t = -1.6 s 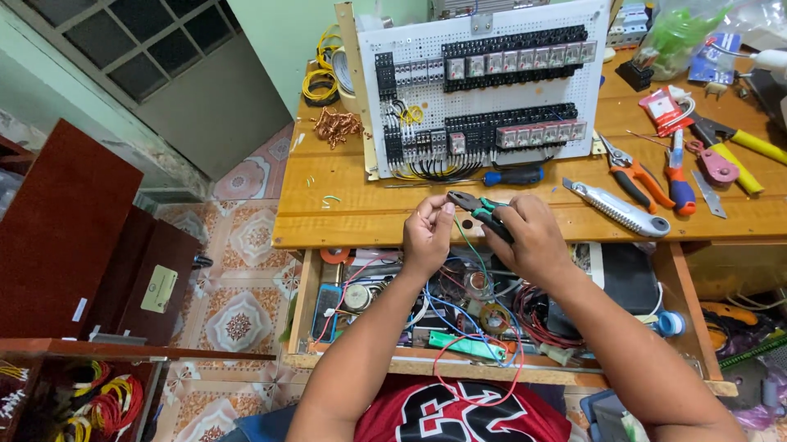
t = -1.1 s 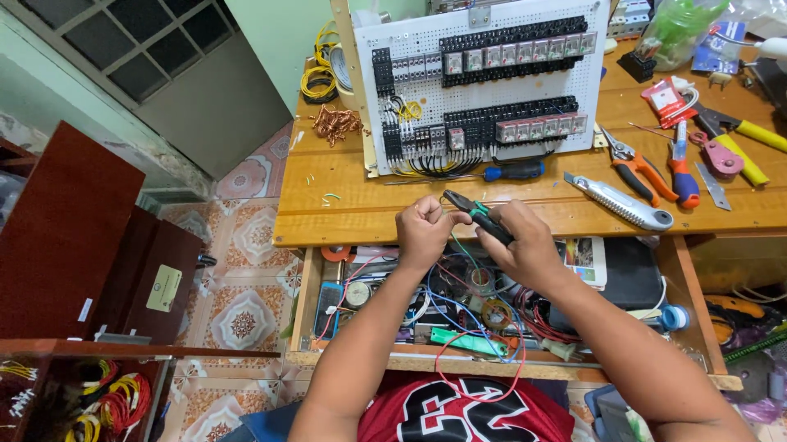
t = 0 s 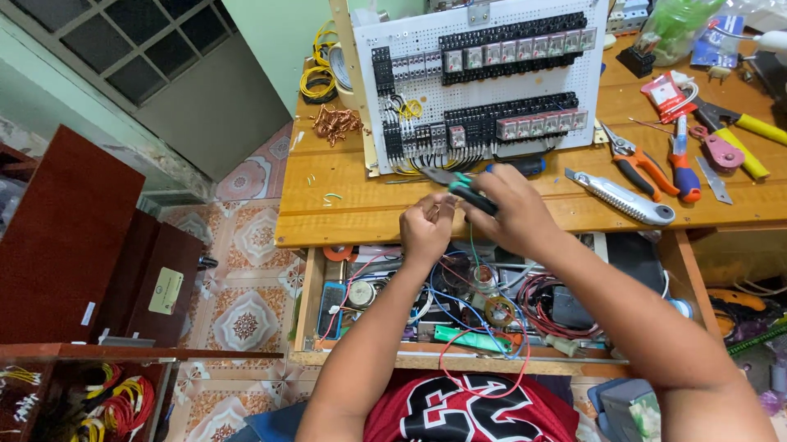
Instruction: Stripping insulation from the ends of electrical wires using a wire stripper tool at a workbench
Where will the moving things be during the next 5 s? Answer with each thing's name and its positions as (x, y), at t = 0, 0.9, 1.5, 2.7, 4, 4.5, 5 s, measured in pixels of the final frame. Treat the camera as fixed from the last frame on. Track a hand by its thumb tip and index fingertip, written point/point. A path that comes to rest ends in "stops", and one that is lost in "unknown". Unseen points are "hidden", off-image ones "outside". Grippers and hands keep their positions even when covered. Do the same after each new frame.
green and black handled pliers: (461, 188) (355, 192) (350, 208) (516, 204) (523, 200) (514, 203) (508, 217)
thin green wire: (472, 246) (468, 201) (467, 202) (482, 239) (487, 244) (485, 251) (468, 254)
left hand: (449, 201)/(452, 205) (448, 206)/(448, 222) (455, 198)/(454, 213) (480, 233)/(483, 226) (481, 228)/(480, 219) (479, 230)/(477, 223) (482, 237)/(481, 235)
right hand: (463, 205)/(474, 189) (363, 196)/(361, 195) (364, 206)/(358, 206) (500, 223)/(501, 203) (510, 215)/(499, 214) (486, 235)/(491, 216) (487, 239)/(490, 218)

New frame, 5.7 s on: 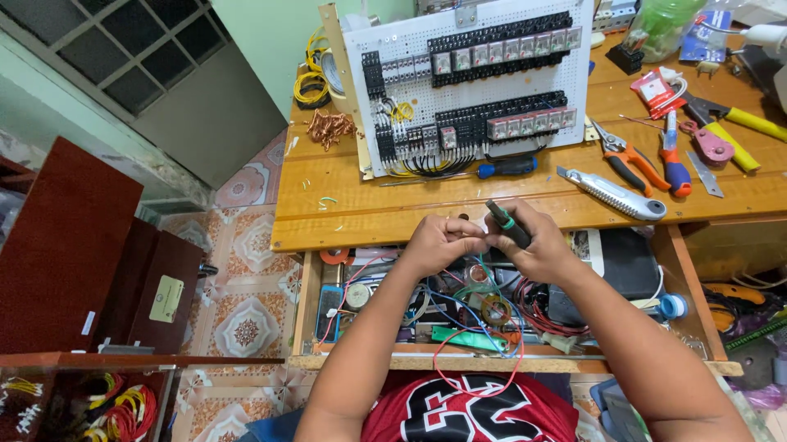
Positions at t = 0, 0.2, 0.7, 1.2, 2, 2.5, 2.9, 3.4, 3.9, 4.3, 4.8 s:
green and black handled pliers: (508, 225) (515, 217) (495, 215) (492, 221) (483, 216) (549, 172) (426, 209) (334, 214) (342, 200) (426, 189) (495, 199)
thin green wire: (480, 260) (477, 256) (449, 247) (447, 259) (467, 254) (485, 241) (404, 256) (359, 299) (359, 291) (415, 260) (462, 220)
left hand: (486, 245)/(489, 234) (480, 239)/(480, 226) (456, 201)/(458, 198) (460, 200)/(449, 214) (461, 215)/(455, 234) (505, 239)/(488, 234) (360, 242)/(356, 234) (326, 312)/(325, 295) (330, 290)/(335, 282) (392, 240)/(392, 237) (451, 199)/(455, 202)
right hand: (490, 238)/(489, 220) (491, 231)/(492, 211) (482, 245)/(473, 232) (489, 241)/(479, 205) (477, 245)/(474, 223) (526, 201)/(531, 182) (430, 229)/(423, 206) (349, 210)/(347, 200) (369, 208)/(352, 183) (416, 213)/(411, 206) (469, 233)/(470, 207)

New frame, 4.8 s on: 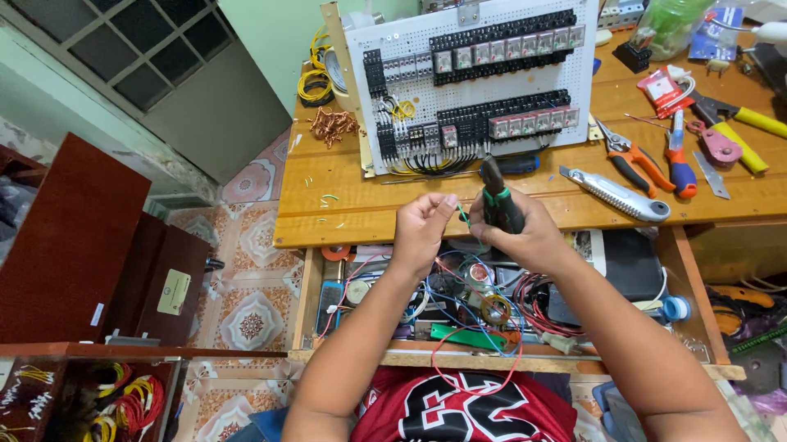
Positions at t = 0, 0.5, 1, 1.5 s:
green and black handled pliers: (498, 198) (505, 193) (497, 199) (481, 212)
thin green wire: (465, 219) (473, 235) (466, 234) (469, 246)
left hand: (454, 197)/(458, 200) (449, 207)/(457, 207) (451, 210)/(456, 208) (459, 220)/(463, 217)
right hand: (472, 231)/(473, 205) (481, 211)/(480, 195) (477, 210)/(484, 193) (473, 221)/(477, 200)

